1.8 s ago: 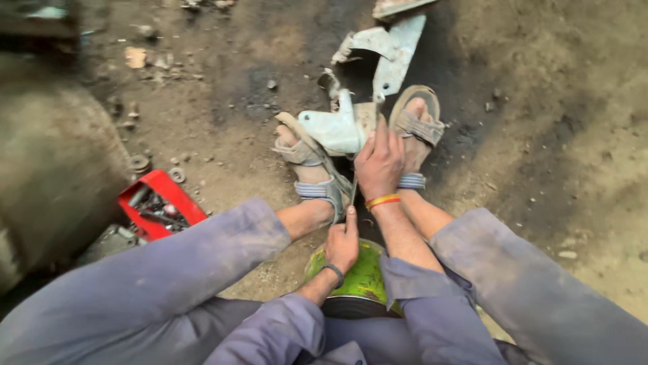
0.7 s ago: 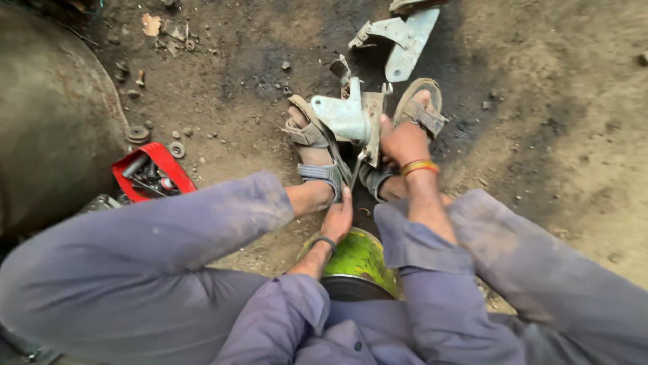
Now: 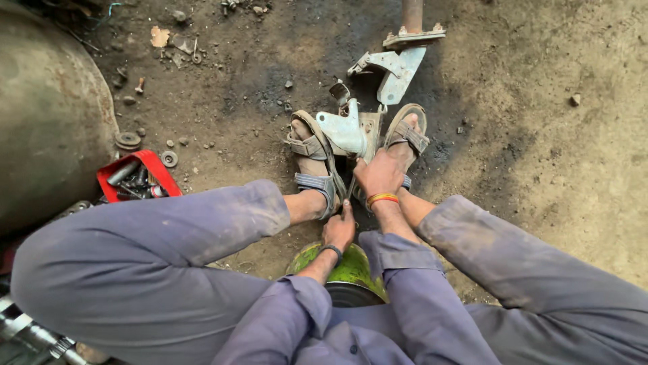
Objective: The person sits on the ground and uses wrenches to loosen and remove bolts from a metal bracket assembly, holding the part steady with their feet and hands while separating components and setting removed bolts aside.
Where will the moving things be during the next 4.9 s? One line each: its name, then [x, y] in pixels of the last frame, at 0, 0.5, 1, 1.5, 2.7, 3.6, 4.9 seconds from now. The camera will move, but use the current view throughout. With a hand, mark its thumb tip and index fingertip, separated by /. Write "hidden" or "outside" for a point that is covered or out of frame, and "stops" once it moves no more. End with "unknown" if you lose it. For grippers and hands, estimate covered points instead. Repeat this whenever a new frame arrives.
double-ended ring spanner: [348, 197] [352, 194] [349, 202] [349, 211] [338, 202] [328, 197] [343, 194]
open-ended wrench: [380, 132] [382, 127] [376, 122] [379, 125] [375, 121] [365, 124] hidden
left hand: [347, 200]/[345, 221] [350, 200]/[348, 231] [348, 205]/[337, 230] [349, 214]/[350, 250] [336, 202]/[337, 232] [329, 199]/[319, 220] [344, 196]/[336, 227]
right hand: [358, 161]/[376, 161] [381, 105]/[398, 118] [366, 123]/[382, 112] [373, 126]/[379, 123] [367, 124]/[376, 122] [367, 90]/[364, 107] [375, 83]/[375, 97]

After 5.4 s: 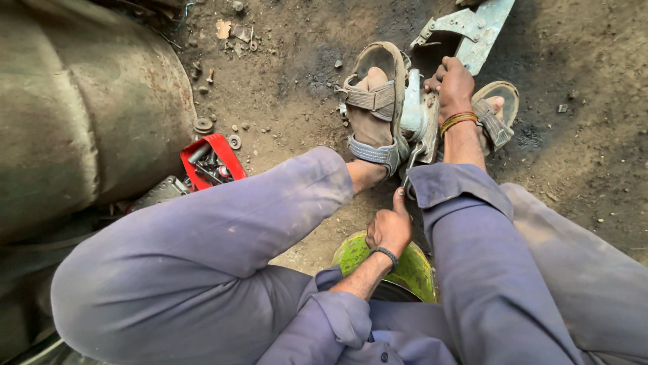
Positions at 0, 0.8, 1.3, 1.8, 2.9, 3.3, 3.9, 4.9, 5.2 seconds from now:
double-ended ring spanner: [402, 186] [405, 169] [401, 169] [407, 161] [388, 163] [396, 160] [388, 167] [377, 171] [377, 171]
open-ended wrench: hidden [450, 87] [464, 101] [463, 102] [441, 133] [434, 144] [424, 158] [405, 162] [404, 161]
pale metal bracket assembly with flange plate: [418, 109] [413, 122] stops
left hand: [401, 190]/[393, 221] [406, 166]/[404, 187] [406, 164]/[393, 168] [408, 154]/[400, 173] [386, 156]/[390, 188] [393, 155]/[391, 174] [387, 160]/[386, 171] [374, 166]/[372, 179] [374, 165]/[372, 180]
right hand: [445, 51]/[446, 67] [445, 72]/[442, 60] [462, 77]/[477, 77] [473, 78]/[479, 71] [458, 79]/[459, 91] [429, 169]/[425, 174] [432, 156]/[424, 177] [413, 159]/[401, 178] [411, 161]/[397, 178]

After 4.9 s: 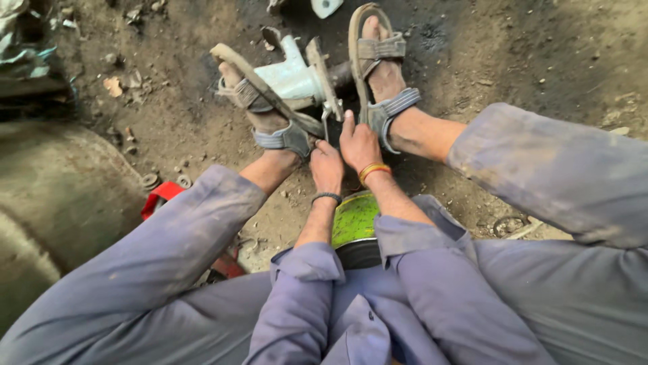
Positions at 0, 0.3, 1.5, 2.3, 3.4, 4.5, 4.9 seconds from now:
double-ended ring spanner: [327, 141] [326, 141] [318, 166] [313, 171] [333, 150] [304, 121] [342, 129]
open-ended wrench: [344, 120] [343, 119] [334, 142] [330, 145] [346, 125] [357, 114] [372, 92]
left hand: [319, 138]/[328, 151] [319, 138]/[329, 152] [310, 164]/[325, 187] [314, 179]/[318, 194] [326, 157]/[342, 172] [299, 120]/[316, 149] [331, 131]/[341, 143]
right hand: [348, 113]/[351, 136] [347, 116]/[348, 138] [332, 138]/[334, 154] [327, 144]/[328, 157] [336, 119]/[342, 137] [339, 112]/[350, 131] [371, 94]/[377, 97]

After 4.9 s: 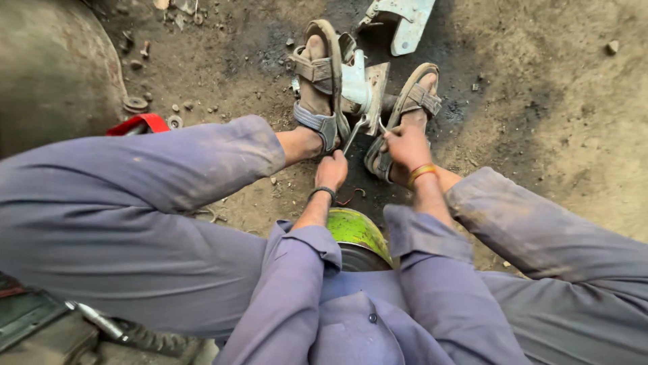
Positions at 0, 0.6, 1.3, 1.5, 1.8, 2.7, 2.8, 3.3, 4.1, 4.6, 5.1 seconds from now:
double-ended ring spanner: [344, 150] [352, 153] [344, 158] [338, 156] [332, 156] [322, 158] [323, 159] [326, 158] [335, 156] stops
open-ended wrench: [386, 132] [388, 141] [380, 152] [373, 153] [363, 158] [351, 157] [352, 156] [356, 152] [368, 143] [373, 134] hidden
left hand: [337, 147]/[335, 162] [346, 148]/[348, 161] [343, 152]/[339, 172] [338, 153]/[333, 169] [334, 156]/[323, 164] [328, 157]/[317, 172] [328, 158]/[317, 171] [331, 156]/[319, 163] [334, 148]/[334, 174] [329, 148]/[328, 163] [333, 152]/[338, 167]
right hand: [386, 133]/[386, 138] [375, 148]/[383, 158] [362, 164]/[373, 172] [356, 159]/[366, 168] [350, 160]/[356, 170] [339, 168]/[342, 172] [345, 167]/[348, 172] [346, 162]/[353, 164] [357, 146]/[362, 164] [363, 137]/[373, 143] [359, 133]/[367, 134]

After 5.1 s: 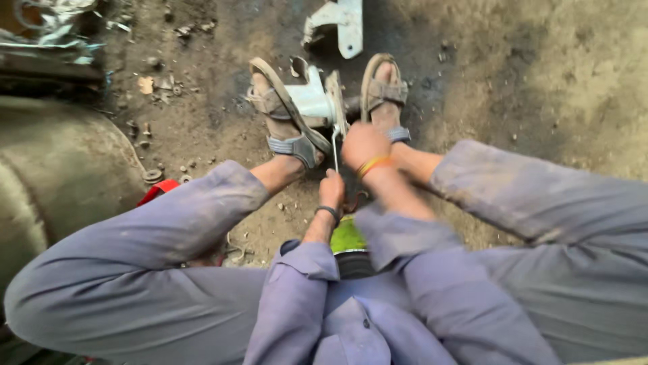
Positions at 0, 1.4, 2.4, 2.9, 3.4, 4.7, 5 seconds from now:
double-ended ring spanner: [336, 164] [334, 158] [377, 116] [377, 154] [397, 167] [367, 159] [371, 158]
open-ended wrench: hidden [383, 55] [351, 78] [352, 113] [353, 136] [342, 148] [334, 136]
left hand: [331, 163]/[342, 175] [325, 153]/[327, 176] [366, 136]/[370, 120] [359, 138]/[364, 143] [363, 164]/[345, 141] [344, 160]/[340, 146] [335, 151]/[332, 153]
right hand: [345, 138]/[354, 136] [386, 72]/[380, 79] [369, 89]/[364, 102] [363, 164]/[367, 159] [385, 150]/[396, 129] [362, 158]/[360, 140] [366, 158]/[365, 138]

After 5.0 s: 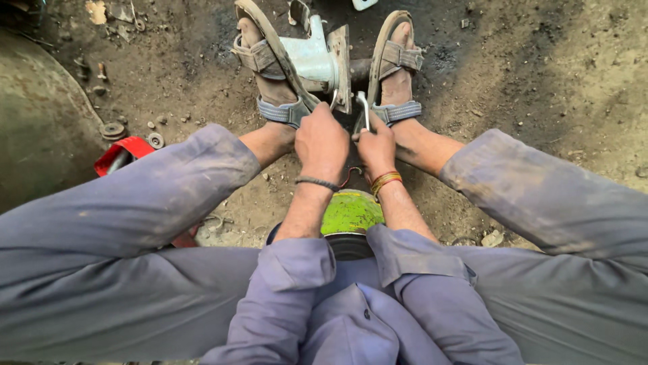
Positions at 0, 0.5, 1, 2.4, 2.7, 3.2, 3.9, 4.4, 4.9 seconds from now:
double-ended ring spanner: [369, 130] [378, 115] [402, 113] [398, 85] [433, 70] [469, 62] [469, 118] [447, 117] [428, 116]
open-ended wrench: [333, 102] [347, 101] [360, 101] [389, 115] [393, 90] [404, 69] [395, 96] [394, 92] [392, 91]
left hand: [333, 121]/[329, 121] [340, 115]/[336, 117] [364, 122]/[366, 99] [383, 121]/[383, 121] [359, 107]/[362, 110] [408, 84]/[417, 77] [404, 94]/[415, 90] [390, 86]/[399, 85] [388, 82]/[396, 81]
right hand: [363, 130]/[363, 106] [370, 114]/[374, 91] [392, 105]/[391, 112] [380, 81]/[375, 75] [413, 73]/[410, 59] [449, 72]/[440, 50] [480, 104]/[461, 99] [435, 127]/[422, 138] [418, 121]/[413, 135]

